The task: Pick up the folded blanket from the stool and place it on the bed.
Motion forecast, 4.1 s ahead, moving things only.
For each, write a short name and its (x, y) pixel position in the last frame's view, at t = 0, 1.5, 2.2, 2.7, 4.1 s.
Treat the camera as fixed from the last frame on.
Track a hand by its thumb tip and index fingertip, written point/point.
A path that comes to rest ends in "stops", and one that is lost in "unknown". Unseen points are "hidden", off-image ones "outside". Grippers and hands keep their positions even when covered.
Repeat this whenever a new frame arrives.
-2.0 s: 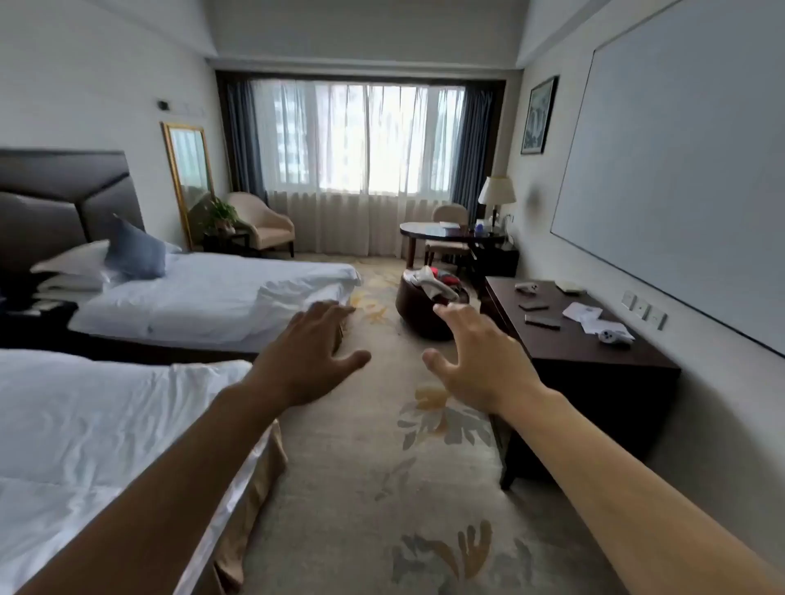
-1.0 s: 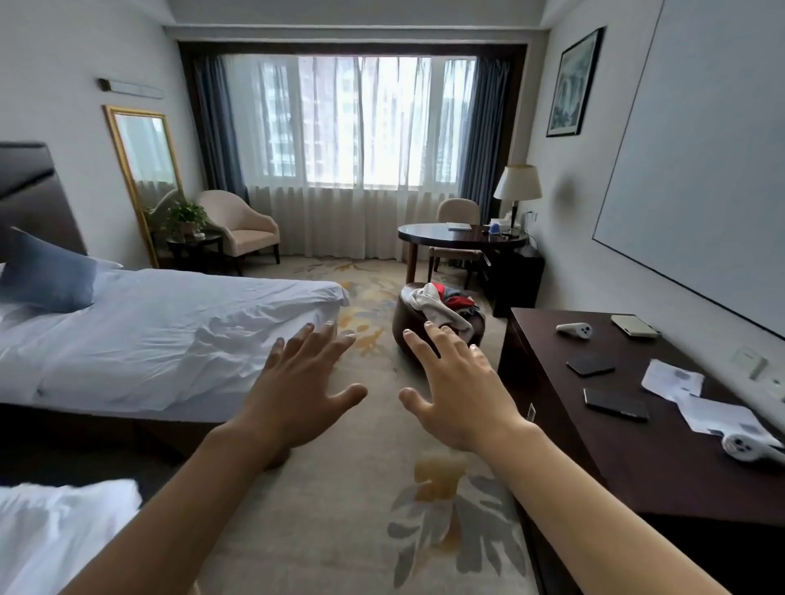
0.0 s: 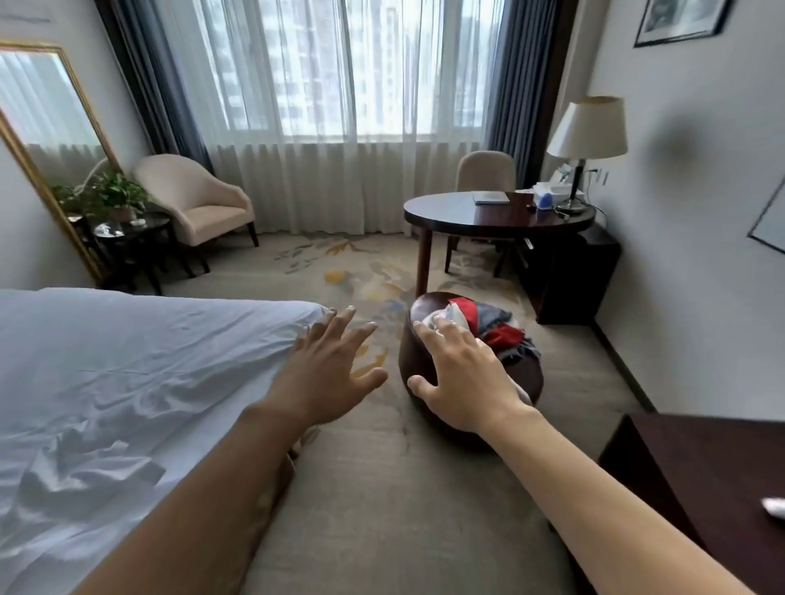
red, blue and beige blanket: (472, 323) (472, 323) (472, 301) (449, 235) (153, 203)
left hand: (386, 366)/(377, 314) (460, 319)/(465, 307) (459, 304)/(468, 293) (444, 231)/(445, 220) (125, 181)/(110, 167)
right hand: (408, 374)/(418, 315) (461, 317)/(478, 309) (465, 299)/(469, 291) (446, 225)/(446, 214) (123, 171)/(108, 164)

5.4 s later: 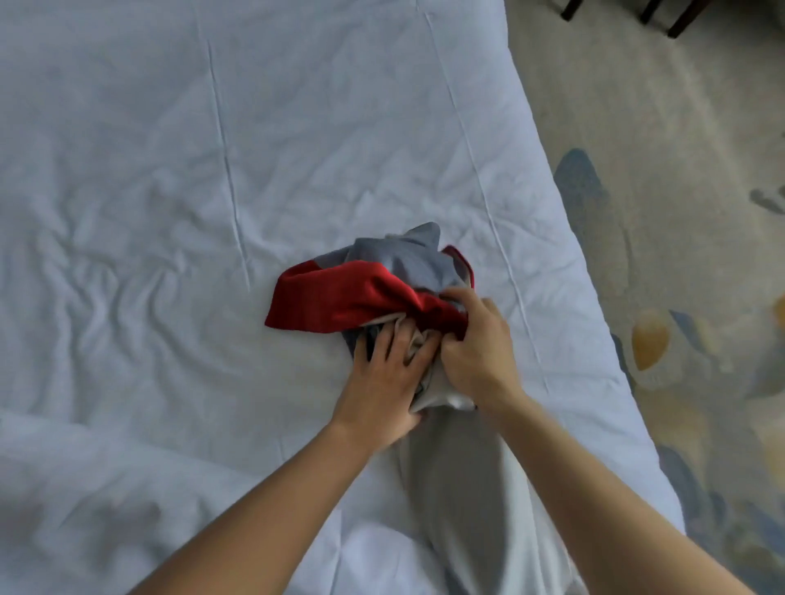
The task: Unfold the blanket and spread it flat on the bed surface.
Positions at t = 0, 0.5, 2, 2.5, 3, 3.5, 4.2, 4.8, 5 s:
red, blue and beige blanket: (405, 307) (310, 133) (373, 260) (382, 256) (385, 247) (365, 239) stops
left hand: (421, 408)/(427, 331) (404, 260)/(349, 186) (352, 331)/(346, 291) (367, 343)/(366, 313) (370, 365)/(372, 319) (700, 518)/(744, 448) outside outside outside
right hand: (456, 338)/(439, 293) (362, 164)/(330, 120) (421, 284)/(453, 243) (496, 290)/(492, 259) (451, 317)/(455, 276) outside outside outside outside

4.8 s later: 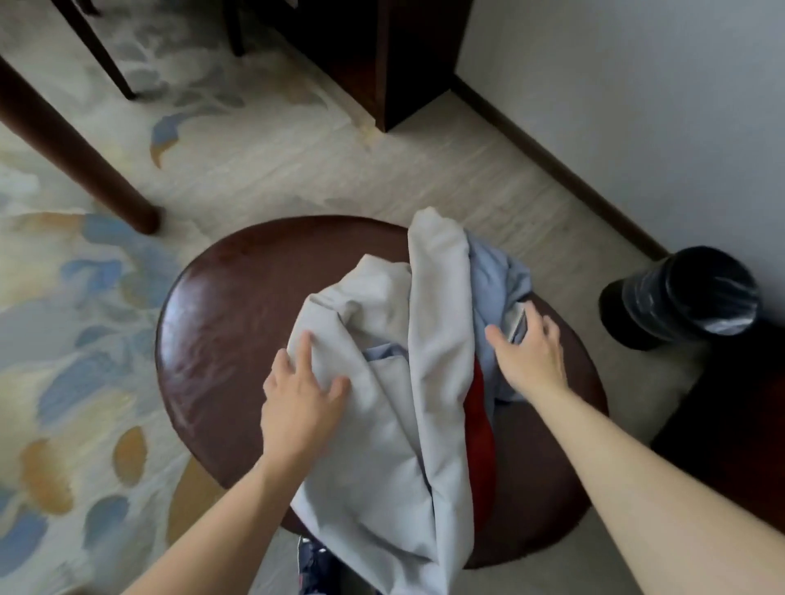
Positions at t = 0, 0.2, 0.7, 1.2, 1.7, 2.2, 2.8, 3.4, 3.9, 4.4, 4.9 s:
red, blue and beige blanket: (411, 386) (410, 379) (389, 351) hidden hidden hidden hidden hidden hidden hidden hidden
left hand: (341, 373)/(303, 326) (370, 345)/(336, 300) (371, 336)/(365, 295) unknown
right hand: (488, 326)/(527, 302) (456, 319)/(496, 300) (387, 350)/(391, 320) unknown

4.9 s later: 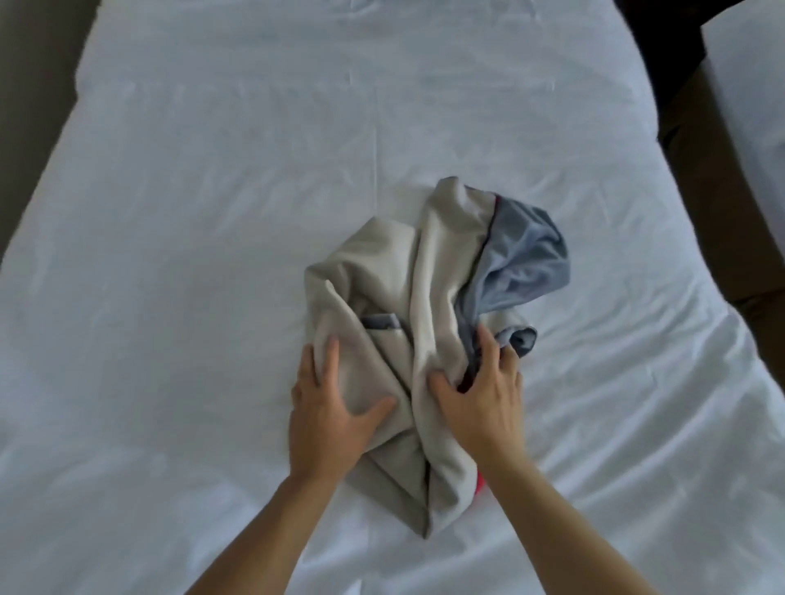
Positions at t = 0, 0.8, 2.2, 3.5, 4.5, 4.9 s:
red, blue and beige blanket: (417, 337) (380, 308) (384, 319) stops
white duvet: (368, 202) (368, 202) (52, 399) (124, 402) (343, 549) (286, 192)
left hand: (392, 395)/(337, 335) (287, 432)/(282, 374) outside unknown
right hand: (438, 372)/(474, 331) (384, 432)/(390, 369) outside outside/(206, 590) outside (392, 389)/(421, 351)

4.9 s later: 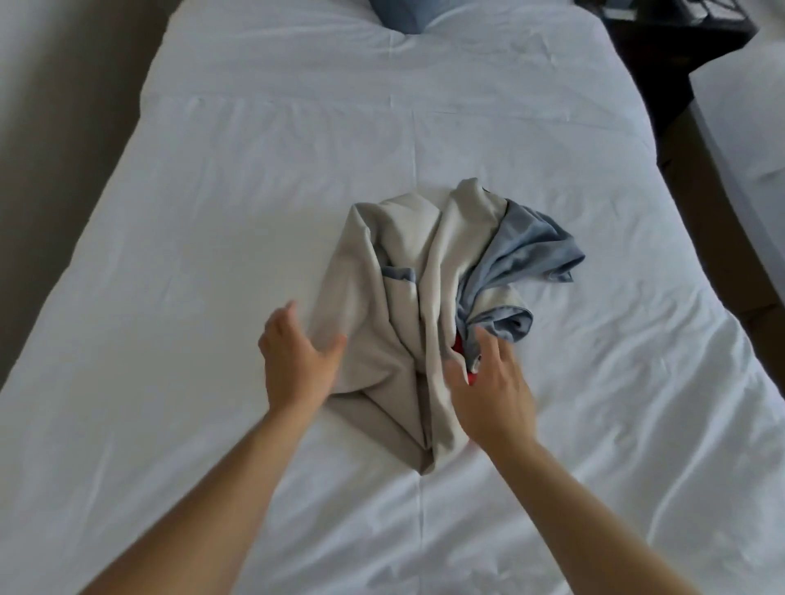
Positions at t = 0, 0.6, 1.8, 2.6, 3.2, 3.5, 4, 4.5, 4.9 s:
red, blue and beige blanket: (429, 307) (387, 318) (419, 323) (429, 314) (428, 327) (438, 336) (407, 356) (388, 353) (361, 365)
left hand: (337, 333)/(292, 304) (217, 344)/(220, 347) (339, 340)/(313, 351) (345, 330)/(344, 331) (390, 323)/(383, 288) (340, 285)/(354, 289) (348, 323)/(322, 341) (280, 334)/(267, 306) (213, 321)/(219, 325)
right hand: (452, 360)/(473, 329) (522, 406)/(537, 367) (379, 377)/(368, 349) (423, 368)/(419, 318) (457, 305)/(440, 304) (511, 298)/(500, 299) (458, 340)/(439, 293) (400, 278)/(396, 290) (465, 304)/(466, 313)

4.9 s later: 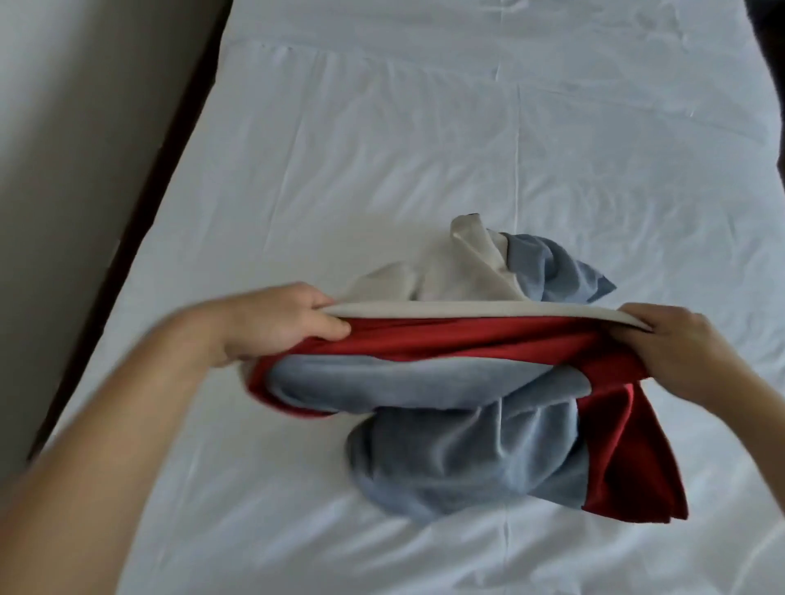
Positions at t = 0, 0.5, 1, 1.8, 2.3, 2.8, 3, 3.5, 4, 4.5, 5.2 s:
red, blue and beige blanket: (478, 380) (466, 397) (355, 397) (325, 385) (265, 385) (225, 369) (228, 376) (243, 375) (338, 394) (407, 396) (382, 379)
left hand: (350, 323)/(356, 329) (331, 377)/(305, 303) (176, 308)/(171, 330) unknown
right hand: (604, 333)/(608, 345) (390, 361)/(385, 296) (273, 296)/(285, 308) (209, 307)/(214, 272) (172, 297)/(158, 274) (111, 313)/(125, 292) (137, 332)/(157, 310) (81, 352)/(90, 330) (425, 304)/(438, 278) (562, 347)/(565, 340) (542, 305)/(536, 262)

